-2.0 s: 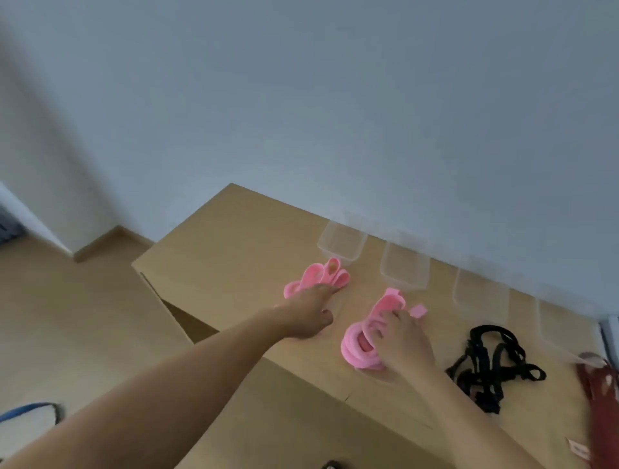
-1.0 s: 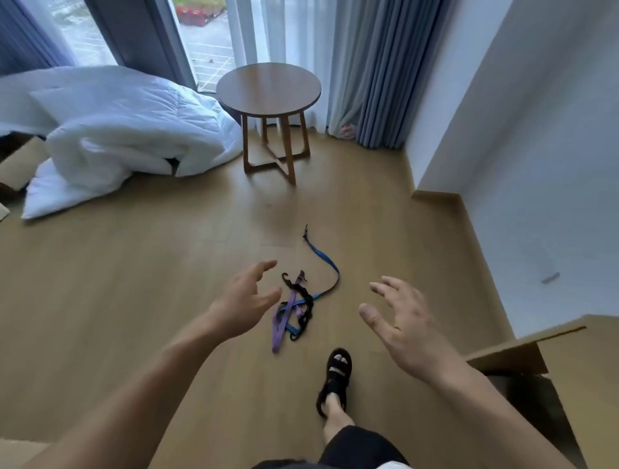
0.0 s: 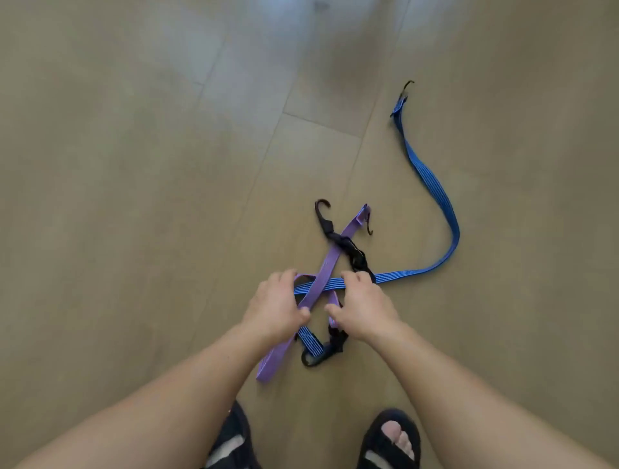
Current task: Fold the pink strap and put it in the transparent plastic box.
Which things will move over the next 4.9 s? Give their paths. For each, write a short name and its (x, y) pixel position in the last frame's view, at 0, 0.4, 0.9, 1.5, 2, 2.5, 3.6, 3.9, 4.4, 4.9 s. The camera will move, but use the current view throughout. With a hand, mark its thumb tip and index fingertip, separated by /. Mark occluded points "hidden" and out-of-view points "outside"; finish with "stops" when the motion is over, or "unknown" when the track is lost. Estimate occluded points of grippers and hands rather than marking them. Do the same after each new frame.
blue and purple bungee straps: (317, 286) (328, 288) (325, 262) hidden hidden hidden hidden hidden hidden hidden
black bungee cord with hooks: (358, 266) (356, 273) (374, 270) hidden hidden hidden hidden hidden hidden hidden
left hand: (307, 307)/(294, 269) (318, 301)/(311, 290) (333, 270)/(330, 269) unknown
right hand: (326, 304)/(341, 274) (338, 291)/(350, 266) (370, 276)/(373, 283) unknown

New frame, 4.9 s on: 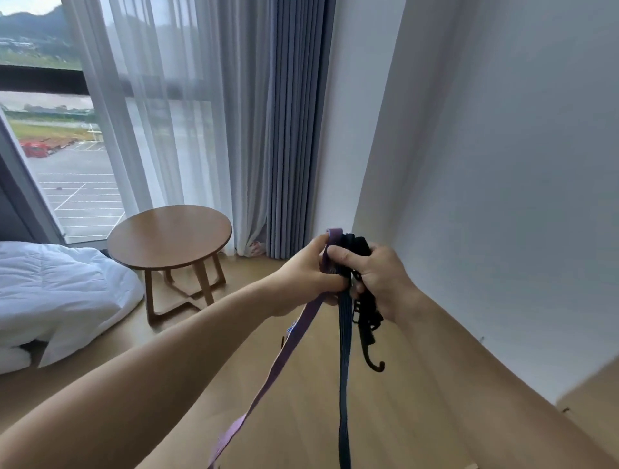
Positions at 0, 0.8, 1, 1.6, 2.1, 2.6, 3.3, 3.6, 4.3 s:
blue and purple bungee straps: (329, 300) (458, 254) (471, 272) (501, 353) (561, 376) (536, 349) (571, 357) outside outside
black bungee cord with hooks: (365, 295) (479, 378) (530, 374) (554, 348) outside outside outside outside outside
left hand: (342, 284)/(351, 244) (454, 182)/(451, 158) (417, 194)/(419, 176) (495, 354)/(491, 329) (566, 361)/(555, 344) (500, 405)/(494, 399) (539, 390)/(532, 377) (607, 370)/(599, 366) outside
right hand: (330, 249)/(336, 260) (446, 336)/(445, 339) (504, 327)/(503, 324) (515, 307)/(533, 306) (586, 305)/(616, 305) (612, 286)/outside outside outside outside

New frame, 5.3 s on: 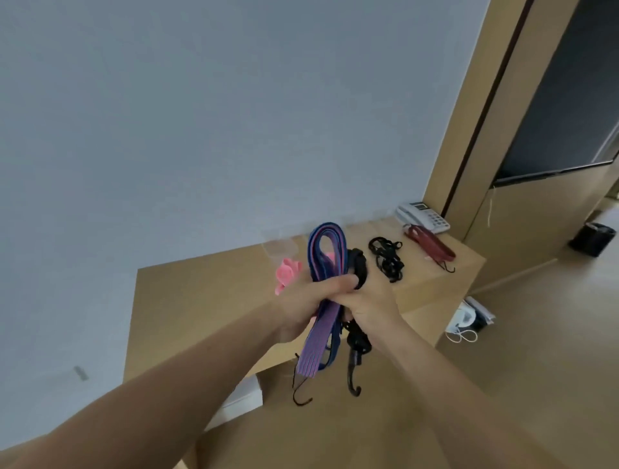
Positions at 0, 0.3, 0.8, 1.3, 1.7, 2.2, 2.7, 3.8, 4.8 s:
blue and purple bungee straps: (324, 295) (382, 281) (449, 274) (415, 255) (393, 244) (393, 252) (394, 249) (441, 204) (428, 238)
black bungee cord with hooks: (357, 309) (441, 291) (486, 269) (437, 243) (411, 230) (410, 244) (392, 255) stops
left hand: (353, 280)/(354, 288) (398, 262)/(395, 263) (481, 261)/(481, 252) (436, 241)/(432, 237) (408, 234)/(409, 234) (402, 230)/(402, 242) (396, 229)/(393, 235) (445, 192)/(444, 194) (426, 229)/(424, 232)
right hand: (324, 287)/(334, 276) (416, 268)/(415, 261) (490, 202)/(468, 224) (433, 217)/(422, 216) (408, 204)/(403, 205) (405, 234)/(403, 233) (396, 252)/(394, 248) (445, 206)/(441, 205) (433, 234)/(429, 230)

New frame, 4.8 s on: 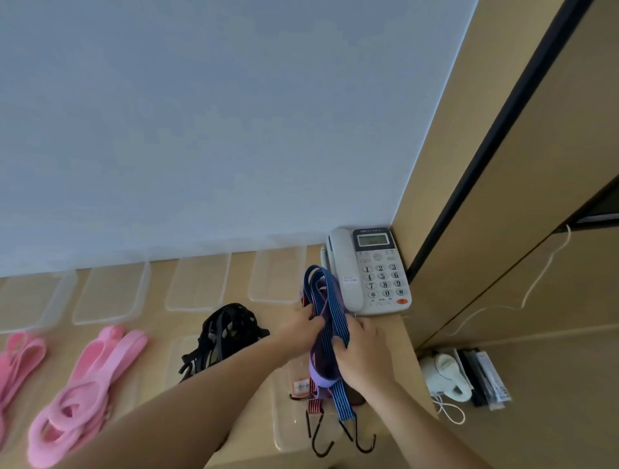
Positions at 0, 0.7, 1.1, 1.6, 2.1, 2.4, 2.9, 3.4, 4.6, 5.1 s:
blue and purple bungee straps: (329, 334) (327, 337) (326, 316) stops
pink strap with loop handles: (14, 372) (14, 372) (14, 372) (14, 372) (14, 372) (1, 405) outside outside outside outside
left hand: (324, 318)/(326, 316) (320, 336)/(318, 333) (223, 335)/(232, 309) outside outside outside outside outside outside outside
right hand: (336, 333)/(342, 312) (336, 344)/(336, 317) (269, 339)/(276, 308) outside outside outside outside outside outside outside

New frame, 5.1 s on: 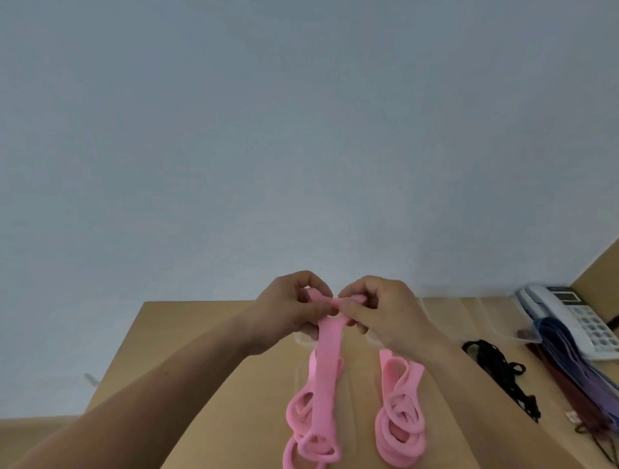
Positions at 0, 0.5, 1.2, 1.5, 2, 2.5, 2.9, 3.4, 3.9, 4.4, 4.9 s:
pink strap with loop handles: (327, 363) (319, 339) (339, 340) (334, 334) (343, 324) (345, 321) (346, 310) (340, 302) (346, 309) (344, 303) (347, 304)
left hand: (331, 309)/(326, 302) (326, 289)/(324, 286) (342, 279)/(333, 285) (342, 290)/(336, 281) (342, 312)/(337, 297) (346, 301)/(342, 289) (345, 303)/(336, 290) (343, 283)/(340, 272) (340, 294)/(339, 283) (343, 297)/(341, 273) (347, 295)/(341, 286)
right hand: (337, 304)/(339, 302) (334, 287)/(333, 278) (343, 285)/(342, 280) (347, 288)/(350, 276) (348, 299)/(350, 282) (353, 293)/(352, 285) (346, 288)/(355, 270) (342, 276)/(343, 266) (343, 297)/(348, 269) (348, 280)/(348, 280) (347, 308)/(353, 275)

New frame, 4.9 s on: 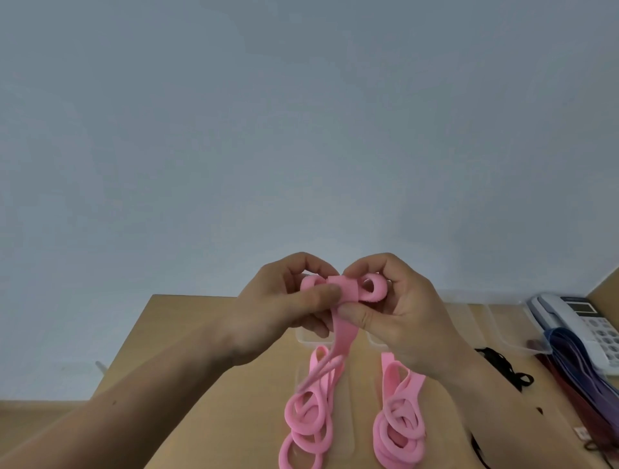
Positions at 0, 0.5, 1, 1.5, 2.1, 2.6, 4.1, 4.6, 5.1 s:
pink strap with loop handles: (343, 305) (344, 313) (348, 305) (355, 302) (349, 298) (352, 294) (356, 288) (340, 296) (323, 285)
left hand: (342, 296)/(337, 286) (343, 306)/(338, 281) (336, 294)/(337, 271) (345, 303)/(339, 265) (342, 302)/(341, 276) (345, 318)/(346, 280) (335, 291)/(335, 279) (331, 276)/(348, 291) (311, 259)/(334, 285)
right hand: (341, 309)/(348, 276) (343, 290)/(342, 284) (342, 302)/(351, 269) (361, 284)/(354, 272) (347, 313)/(348, 264) (356, 294)/(358, 266) (358, 269)/(349, 275) (340, 300)/(346, 261) (339, 289)/(342, 271)

